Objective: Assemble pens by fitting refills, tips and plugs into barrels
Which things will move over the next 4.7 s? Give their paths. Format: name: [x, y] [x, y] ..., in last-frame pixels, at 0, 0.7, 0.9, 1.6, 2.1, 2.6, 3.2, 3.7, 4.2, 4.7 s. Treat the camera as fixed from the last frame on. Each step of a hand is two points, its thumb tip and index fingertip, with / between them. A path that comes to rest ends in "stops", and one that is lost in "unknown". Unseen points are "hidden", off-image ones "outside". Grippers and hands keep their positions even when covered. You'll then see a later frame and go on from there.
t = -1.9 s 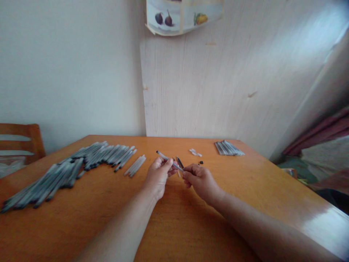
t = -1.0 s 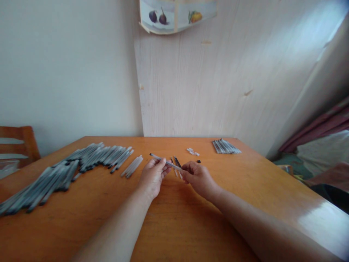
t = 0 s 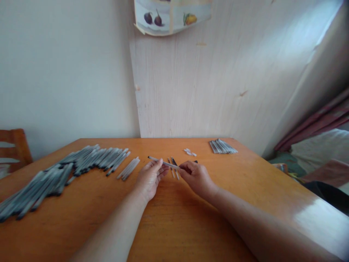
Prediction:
assembled clear pen with black end: [165, 164] [210, 141] [218, 141] [222, 144] [223, 145] [223, 145] [223, 145] hidden hidden hidden
right hand: [180, 170]/[179, 173] [215, 147]/[215, 150] [223, 146]/[223, 150] [225, 148]/[226, 150] [225, 149]/[226, 150] [223, 150]/[225, 151] [224, 150]/[225, 152] [227, 151]/[225, 154] [227, 151]/[224, 154] [222, 144]/[219, 147]

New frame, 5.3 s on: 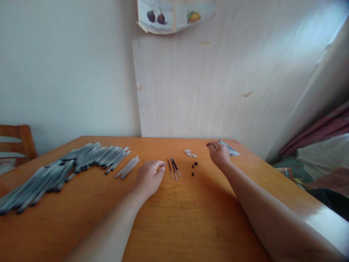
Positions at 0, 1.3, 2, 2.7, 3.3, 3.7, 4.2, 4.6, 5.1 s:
translucent pen barrel: [131, 167] [136, 167] [158, 168] [156, 167] [155, 173] [153, 172] [150, 171] [154, 181] [156, 178]
black ink refill: [170, 169] [170, 169] [170, 169] [170, 169] [168, 173] [166, 174] [164, 183] [167, 184] [169, 184]
left hand: [166, 169]/[167, 166] [133, 169]/[132, 170] [164, 165]/[163, 167] [155, 157]/[155, 161] [156, 160]/[158, 164] [156, 160]/[157, 165] [154, 158]/[155, 164] [165, 169]/[160, 175] [165, 182]/[163, 185]
right hand: [211, 146]/[207, 146] [206, 148]/[202, 147] [175, 168]/[174, 169] [176, 169]/[173, 169] [174, 182]/[172, 184] [171, 179]/[175, 177] [176, 183]/[176, 184] [178, 186]/[179, 187] [179, 187]/[180, 187]

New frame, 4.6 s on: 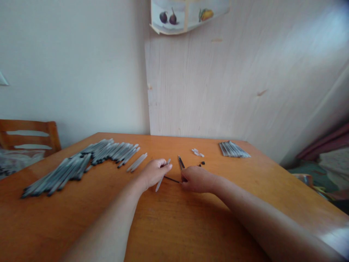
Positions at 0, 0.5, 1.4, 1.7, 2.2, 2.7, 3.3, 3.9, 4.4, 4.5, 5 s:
translucent pen barrel: [162, 176] [164, 174] [166, 175] [160, 168] [155, 161] [153, 159] [165, 176] [166, 170] [168, 174] [169, 174] [170, 177]
black ink refill: [174, 180] [176, 181] [177, 182] [174, 182] [173, 179] [178, 177] [180, 174] [181, 166] [190, 156] [192, 155] [194, 158]
left hand: [173, 166]/[167, 172] [172, 179]/[170, 182] [175, 181]/[172, 183] [169, 168]/[167, 171] [164, 159]/[161, 164] [163, 157]/[161, 163] [177, 167]/[177, 168] [172, 159]/[173, 159] [179, 167]/[180, 167] [180, 169]/[181, 170] [182, 173]/[181, 175]
right hand: [185, 183]/[186, 185] [185, 184]/[187, 185] [185, 183]/[187, 184] [186, 181]/[183, 180] [184, 184]/[180, 180] [187, 185]/[184, 181] [187, 181]/[184, 177] [186, 167]/[186, 169] [205, 150]/[205, 153] [210, 148]/[210, 151] [212, 148]/[211, 152]

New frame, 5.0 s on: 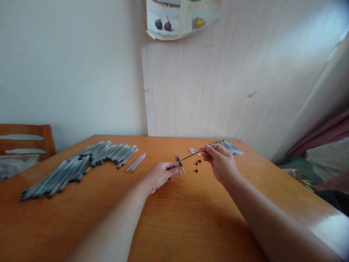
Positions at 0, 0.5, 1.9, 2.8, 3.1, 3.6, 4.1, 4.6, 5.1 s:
black ink refill: [191, 156] [191, 158] [175, 176] [171, 178] [171, 178] [171, 177] [172, 179] hidden hidden
small black end plug: [196, 170] [196, 170] [196, 170] [196, 170] [196, 170] [197, 170] [188, 162] [186, 165] [185, 166]
right hand: [206, 146]/[206, 149] [203, 148]/[202, 151] [186, 163]/[186, 165] [197, 157]/[195, 156] [199, 167]/[197, 167] [199, 170]/[198, 171] [191, 164]/[189, 167] [188, 167]/[186, 169] [187, 167]/[186, 170]

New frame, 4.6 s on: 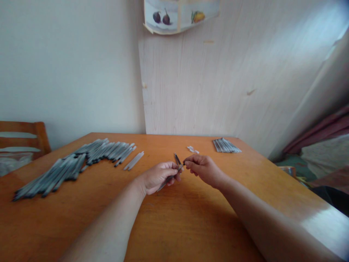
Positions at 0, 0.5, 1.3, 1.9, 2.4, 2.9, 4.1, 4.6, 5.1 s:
right hand: [186, 164]/[185, 167] [186, 165]/[185, 167] [185, 166]/[185, 170] [183, 165]/[189, 175] [188, 159]/[189, 168] [183, 165]/[189, 175] [183, 166]/[188, 176] [186, 164]/[188, 172] [185, 165]/[190, 173]

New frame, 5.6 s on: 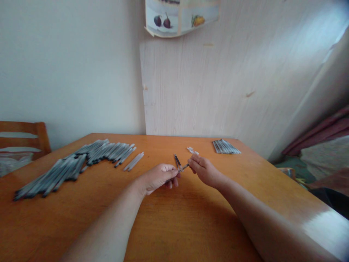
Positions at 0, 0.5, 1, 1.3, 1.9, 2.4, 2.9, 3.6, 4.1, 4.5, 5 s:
translucent pen barrel: [174, 175] [177, 171] [177, 168] [177, 160] [166, 155] [168, 156] [169, 156] [165, 153] [169, 153] [171, 155] [174, 157]
small black end plug: [188, 165] [188, 165] [189, 162] [189, 155] [166, 140] [167, 142] [169, 142] [156, 143] [158, 143] [160, 144] [163, 146]
small clear pen cap: hidden hidden hidden hidden hidden hidden hidden [192, 163] [187, 165] stops
left hand: [180, 171]/[180, 179] [181, 173]/[178, 177] [182, 171]/[180, 173] [181, 165]/[180, 167] [169, 151]/[167, 153] [171, 152]/[170, 154] [172, 152]/[171, 154] [169, 149]/[166, 151] [172, 150]/[169, 152] [174, 151]/[171, 152] [178, 153]/[175, 155]
right hand: [189, 161]/[193, 169] [188, 160]/[193, 168] [189, 159]/[193, 167] [192, 153]/[192, 163] [204, 155]/[201, 152] [203, 154]/[200, 154] [198, 154]/[198, 155] [191, 162]/[192, 163] unknown

